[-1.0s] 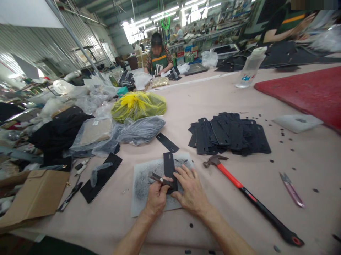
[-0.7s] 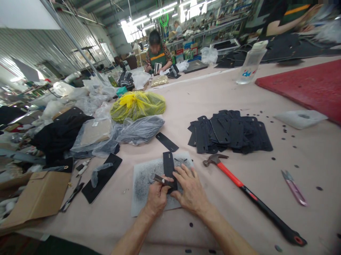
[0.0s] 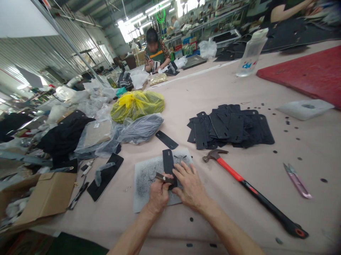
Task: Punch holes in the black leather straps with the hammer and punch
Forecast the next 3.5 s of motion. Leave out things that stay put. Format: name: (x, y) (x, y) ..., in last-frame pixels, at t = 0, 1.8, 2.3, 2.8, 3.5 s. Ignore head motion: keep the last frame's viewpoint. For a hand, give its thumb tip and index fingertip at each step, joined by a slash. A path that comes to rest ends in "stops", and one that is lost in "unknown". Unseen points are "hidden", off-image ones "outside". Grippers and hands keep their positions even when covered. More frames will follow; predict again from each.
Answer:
red and black claw hammer: (247, 186) hidden hidden (235, 183) (243, 186)
metal hole punch: (164, 178) (170, 182) (169, 181) (169, 182) (142, 166)
left hand: (166, 181)/(172, 178) (167, 185)/(170, 186) (168, 185)/(170, 187) (167, 185)/(170, 187) (152, 170)/(157, 167)

